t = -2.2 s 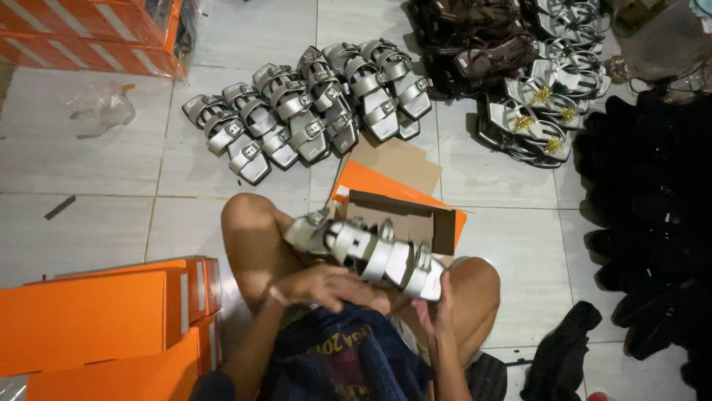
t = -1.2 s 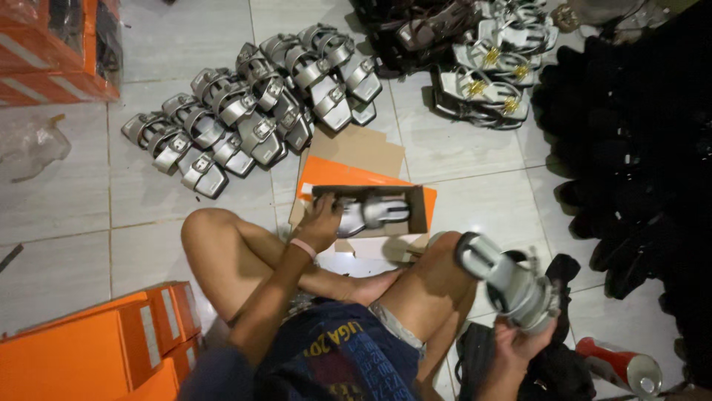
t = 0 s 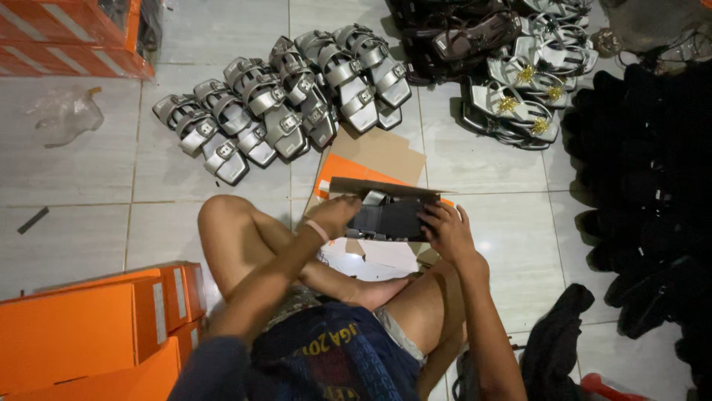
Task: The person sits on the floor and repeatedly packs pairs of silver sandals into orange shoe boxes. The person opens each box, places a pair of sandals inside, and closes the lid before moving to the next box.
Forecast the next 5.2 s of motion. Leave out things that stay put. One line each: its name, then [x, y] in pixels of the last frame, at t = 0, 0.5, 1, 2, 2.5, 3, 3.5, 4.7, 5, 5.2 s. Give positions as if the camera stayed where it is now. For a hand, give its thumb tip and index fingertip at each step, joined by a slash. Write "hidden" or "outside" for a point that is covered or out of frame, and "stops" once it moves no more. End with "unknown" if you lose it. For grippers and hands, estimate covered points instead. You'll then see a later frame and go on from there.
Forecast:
silver buckle sandal: [388, 219] [372, 216] [372, 216] [372, 216] hidden hidden hidden hidden hidden hidden
orange shoe box: [386, 209] [382, 215] [370, 213] [376, 208] [377, 202] [378, 207] [378, 209] [367, 207] [344, 204] [303, 222]
left hand: [345, 228]/[356, 211] [322, 228]/[323, 197] [328, 223]/[330, 190] [341, 223]/[336, 188] [341, 236]/[347, 221] [339, 236]/[353, 227] [357, 248]/[357, 246] [356, 238]/[354, 233] [329, 250]/[319, 239] [308, 252]/[275, 238]
right hand: [424, 232]/[418, 216] [434, 233]/[440, 211] [406, 240]/[416, 204] [360, 170]/[355, 144] [398, 247]/[382, 222] [397, 251]/[383, 232] [377, 255]/[375, 247] [368, 239]/[372, 222] [340, 231]/[347, 178] [307, 247]/[316, 192]

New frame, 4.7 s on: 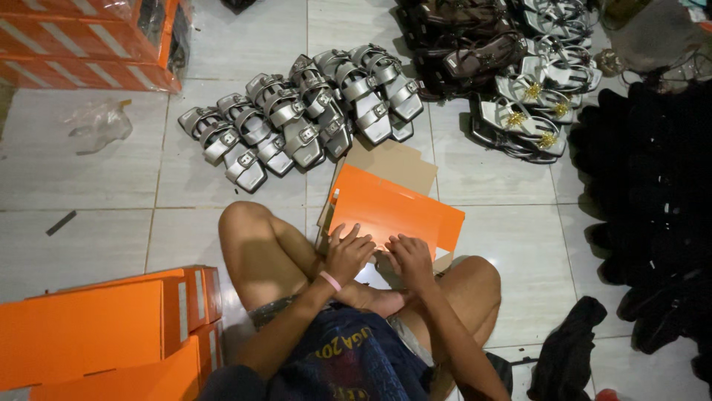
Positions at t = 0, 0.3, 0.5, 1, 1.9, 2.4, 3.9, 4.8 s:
orange shoe box: [385, 221] [368, 214] [337, 221] [149, 372] [106, 393] stops
orange shoe box: [449, 227] [449, 227] [449, 227] [449, 227] [449, 227] [395, 217] [401, 235] [403, 237]
left hand: [373, 250]/[371, 245] [345, 260]/[337, 249] [325, 260]/[294, 245] outside [290, 267]/[265, 245] [368, 227]/[335, 203] [374, 241]/[382, 219] [387, 241]/[375, 224]
right hand: [384, 252]/[389, 236] [357, 243]/[367, 192] [326, 255]/[338, 202] [225, 370]/[223, 366] [377, 305]/[373, 299] [365, 305]/[366, 296] [421, 238]/[428, 229] [439, 247]/[461, 222]

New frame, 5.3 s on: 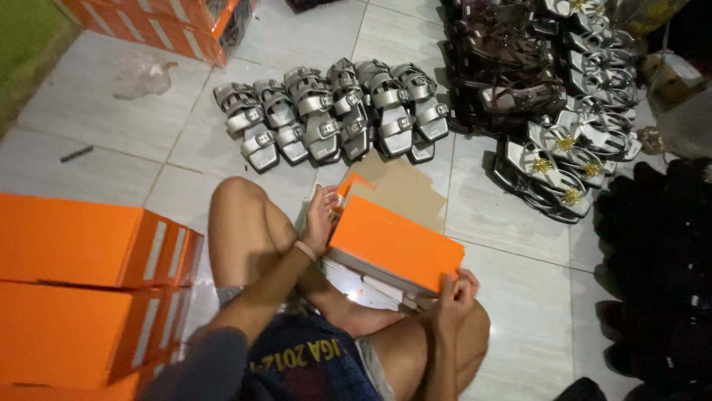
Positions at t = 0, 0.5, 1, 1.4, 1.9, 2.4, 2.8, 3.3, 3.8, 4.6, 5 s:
orange shoe box: [395, 247] [385, 230] [376, 238] [377, 229] [377, 229] [377, 229] [377, 229] [377, 229] [377, 229] [376, 230] [372, 234]
silver buckle sandal: [247, 125] [247, 125] [236, 116] [223, 107] [402, 221] [438, 321] [454, 340] [386, 254] [378, 241] [361, 237] [361, 237]
silver buckle sandal: hidden hidden hidden [217, 115] [364, 146] [344, 228] [367, 235] [347, 200] stops
left hand: [319, 189]/[336, 188] [345, 175]/[347, 183] [258, 139]/[255, 142] [255, 155]/[251, 149] [331, 263]/[340, 237] [330, 224]/[340, 216] [348, 234]/[363, 218] [339, 258]/[367, 235] [333, 241]/[353, 217] [330, 233]/[335, 216] [321, 229]/[335, 200]
right hand: [447, 275]/[458, 270] [403, 284]/[413, 263] [398, 280]/[406, 258] [396, 273]/[422, 255] [422, 288]/[415, 265] [483, 357]/[493, 339] [487, 381]/[496, 353] [446, 302]/[438, 279] [408, 271]/[415, 251] [414, 265]/[418, 256] [408, 273]/[429, 242]

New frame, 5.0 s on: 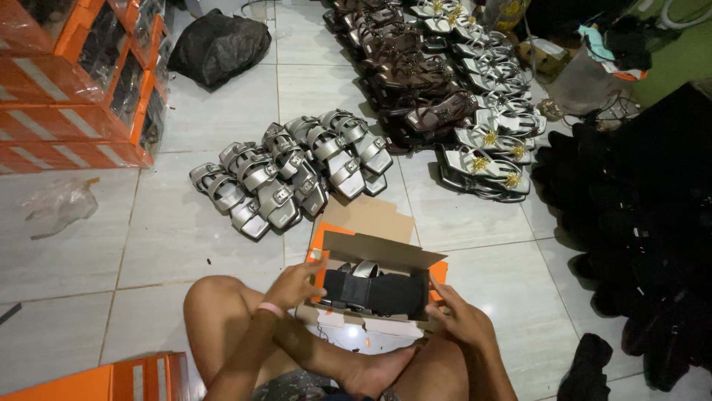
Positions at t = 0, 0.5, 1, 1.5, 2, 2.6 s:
left hand: [322, 294]/[324, 260] [338, 308]/[325, 258] [344, 297]/[330, 259] [346, 297]/[327, 256] [348, 315]/[348, 304] [348, 315]/[355, 306]
right hand: [422, 304]/[428, 267] [410, 313]/[423, 273] [388, 287]/[404, 266] [365, 255]/[364, 226] [397, 323]/[381, 298] [395, 332]/[383, 315]

